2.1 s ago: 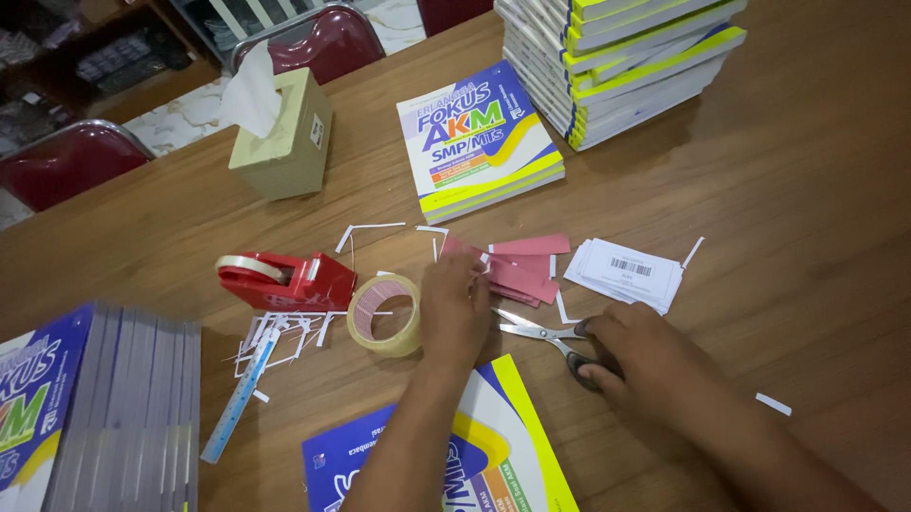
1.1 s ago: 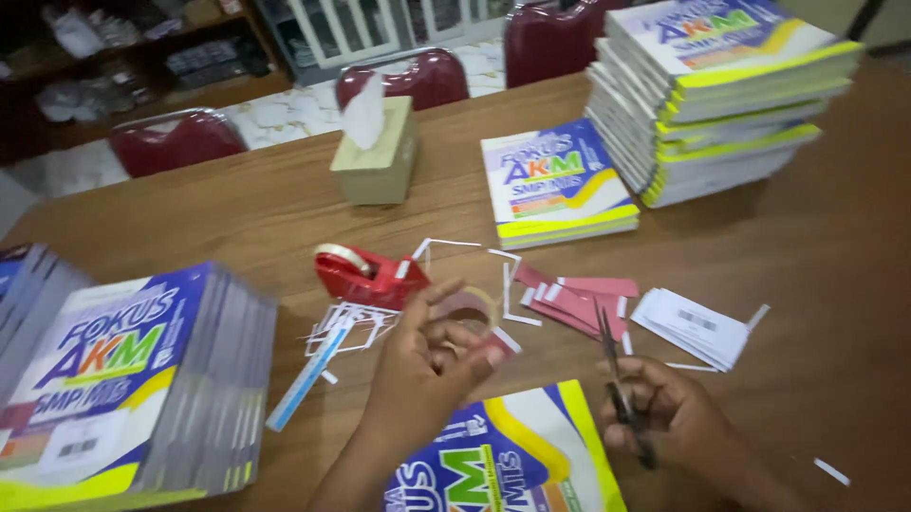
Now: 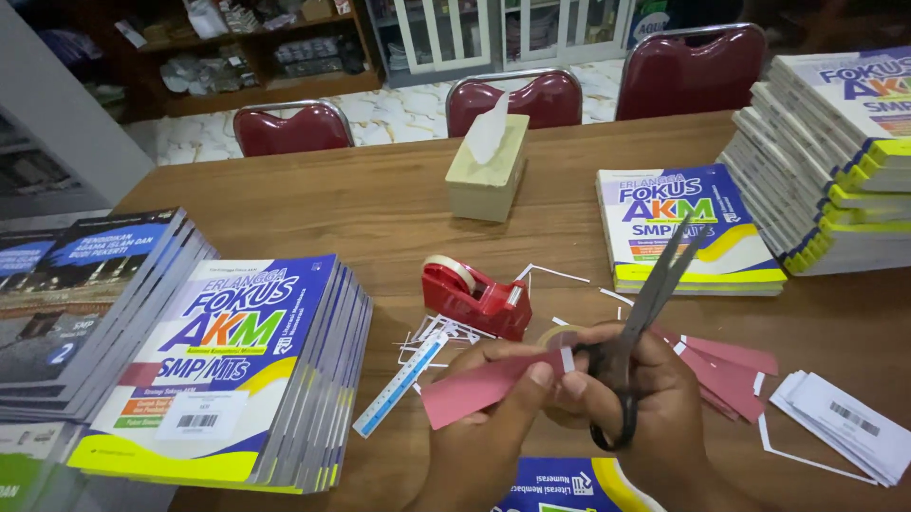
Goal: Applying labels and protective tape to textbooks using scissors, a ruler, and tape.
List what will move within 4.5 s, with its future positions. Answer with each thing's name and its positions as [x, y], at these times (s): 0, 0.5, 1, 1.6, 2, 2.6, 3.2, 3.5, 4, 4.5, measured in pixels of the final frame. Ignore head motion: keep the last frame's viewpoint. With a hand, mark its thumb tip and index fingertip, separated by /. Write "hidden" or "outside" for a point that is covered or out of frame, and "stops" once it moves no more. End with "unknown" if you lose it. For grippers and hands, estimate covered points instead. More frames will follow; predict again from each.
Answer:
black-handled scissors: [632, 334] [542, 399] [551, 394] [553, 395] [551, 391] [543, 384] [533, 383] [525, 390] stops
pink paper label strip: [491, 385] [451, 378] [464, 380] [467, 384] [465, 381] [451, 362] [464, 319] [464, 280] [481, 300] [494, 301]
left hand: [536, 376]/[534, 359] [503, 364]/[497, 350] [519, 366]/[512, 351] [527, 367]/[521, 354] [524, 367]/[521, 355] [498, 356]/[483, 340] [471, 333]/[476, 322] [475, 329]/[480, 316] [495, 332]/[491, 331] [502, 342]/[498, 344]
right hand: [571, 390]/[577, 345] [527, 489]/[517, 400] [539, 479]/[518, 402] [537, 477]/[517, 408] [528, 474]/[522, 419] [520, 446]/[527, 413] [516, 439]/[514, 401] [514, 453]/[508, 409] [513, 462]/[508, 415] [515, 460]/[505, 418]

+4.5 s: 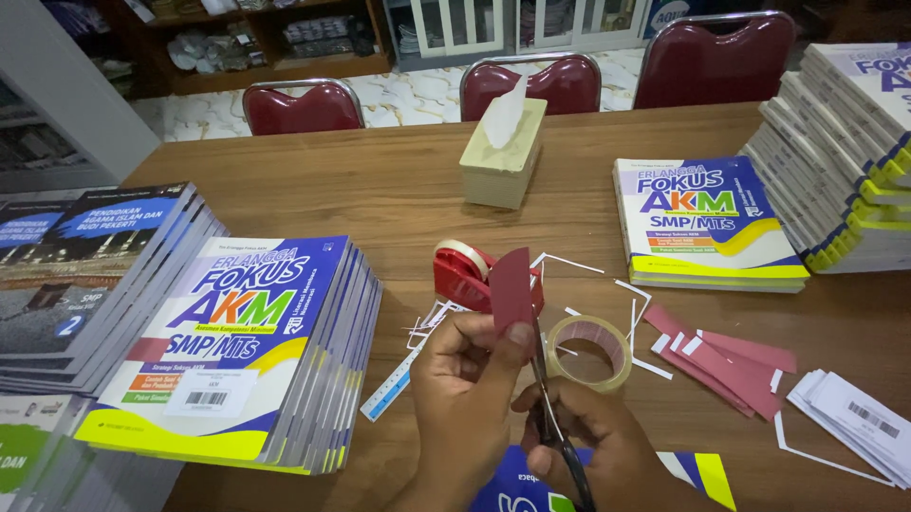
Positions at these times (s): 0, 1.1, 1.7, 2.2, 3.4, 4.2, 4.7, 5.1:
black-handled scissors: [545, 390] [548, 389] [549, 390] [549, 389] [565, 417] [549, 422] [569, 450] [576, 454]
pink paper label strip: [512, 294] [515, 298] [510, 297] [506, 298] [534, 331] [514, 348] [534, 367] [538, 369]
left hand: [520, 338]/[515, 339] [523, 340]/[520, 341] [520, 338]/[518, 336] [519, 340]/[516, 340] [539, 352]/[533, 360] [504, 338]/[503, 333] [525, 348]/[526, 350] [531, 351]/[532, 347]
right hand: [530, 459]/[518, 414] [536, 458]/[521, 417] [530, 456]/[531, 424] [528, 455]/[533, 427] [537, 450]/[541, 427] [521, 463]/[524, 424] [531, 457]/[532, 427] [535, 458]/[534, 418]

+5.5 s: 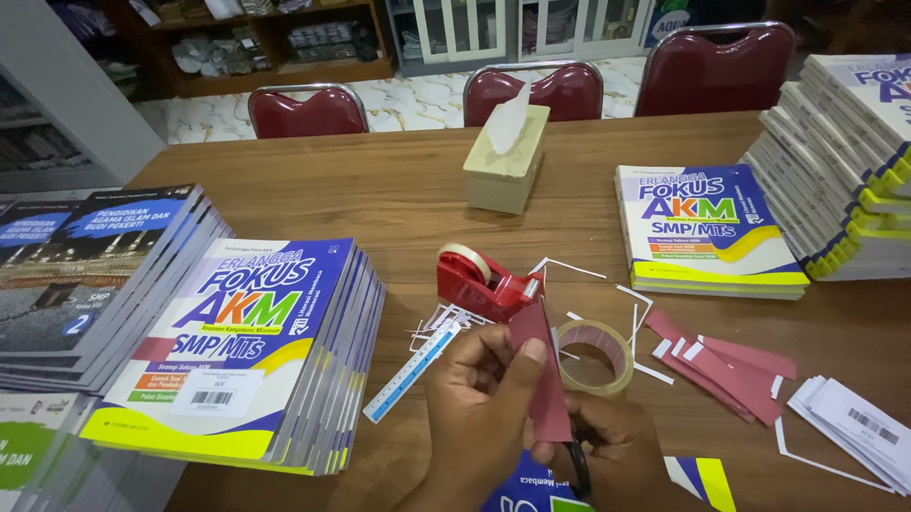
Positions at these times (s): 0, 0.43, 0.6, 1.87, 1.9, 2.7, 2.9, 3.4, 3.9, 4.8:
black-handled scissors: [575, 455] [547, 424] [531, 449] [550, 440] stops
pink paper label strip: [542, 371] [496, 345] [487, 363] outside outside outside hidden hidden hidden outside
blue and white ruler: [410, 371] [410, 371] [410, 371] [410, 371] [410, 371] [410, 371] [391, 427] outside outside outside
left hand: [534, 355]/[534, 353] [481, 341]/[479, 324] [466, 368]/[459, 343] outside outside [404, 414]/[395, 404] [400, 431]/[394, 421] outside/[385, 505] outside outside
right hand: [535, 456]/[535, 427] [530, 453]/[539, 390] [541, 486]/[533, 427] outside/[786, 495] outside/[775, 498] [435, 430]/[425, 411] [424, 413]/[409, 398] [441, 433]/[421, 418] [420, 460]/[409, 457] outside

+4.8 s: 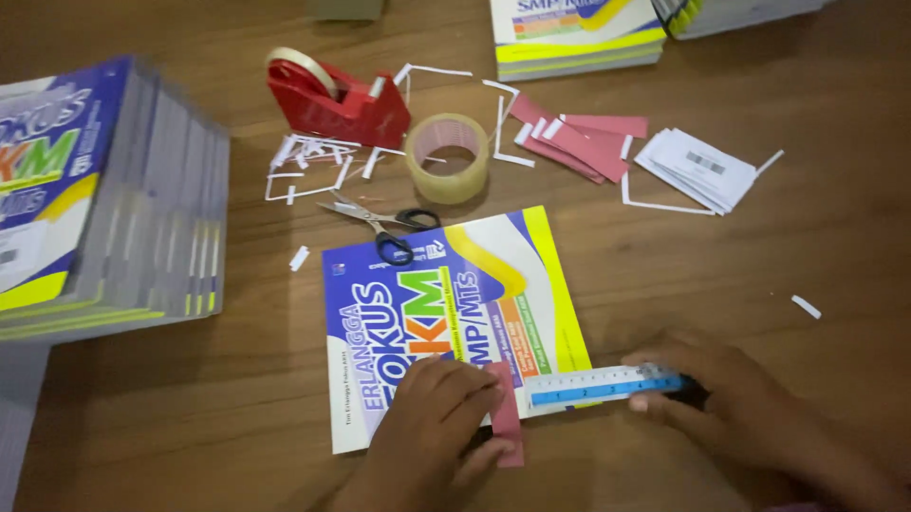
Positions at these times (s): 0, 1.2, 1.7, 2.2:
pink paper label strip: [505, 414] [509, 434] stops
blue and white ruler: [609, 387] [589, 407] stops
left hand: [504, 451]/[501, 400] [519, 468]/[505, 399] stops
right hand: [643, 409]/[627, 372] [622, 426]/[606, 387] stops

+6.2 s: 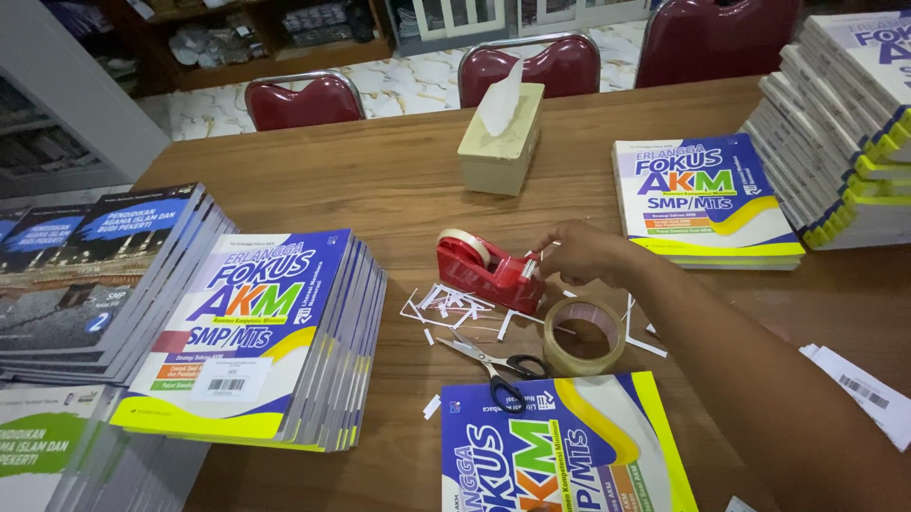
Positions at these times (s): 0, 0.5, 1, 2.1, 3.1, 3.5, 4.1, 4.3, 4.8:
roll of clear packing tape: [582, 337] [582, 337] [582, 337] [582, 337] [582, 337] [582, 337] [582, 337] [575, 337] [615, 375]
Fokus AKM textbook: [562, 462] [562, 462] [562, 462] [562, 462] [562, 462] [562, 462] [562, 462] [565, 486] [548, 449]
right hand: [545, 273]/[538, 258] [541, 287]/[541, 263] [585, 379]/[584, 369] outside outside outside [642, 434]/[631, 392] [609, 373]/[575, 348] [658, 451]/[655, 417]

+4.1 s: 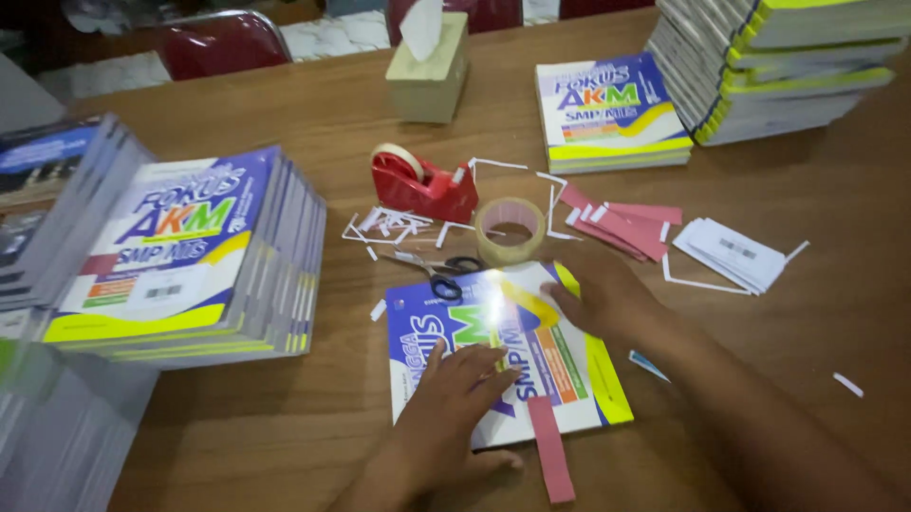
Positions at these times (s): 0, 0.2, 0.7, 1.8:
roll of clear packing tape: [510, 230] [500, 231] [530, 249] [568, 359]
Fokus AKM textbook: [501, 356] [499, 359] [479, 326] [484, 323]
left hand: [520, 468]/[518, 375] [515, 456]/[509, 364] [495, 419]/[487, 335] [535, 337]/[531, 334]
right hand: [554, 292]/[541, 256] [527, 251]/[498, 236] [563, 297]/[560, 271] [581, 403]/[585, 342]

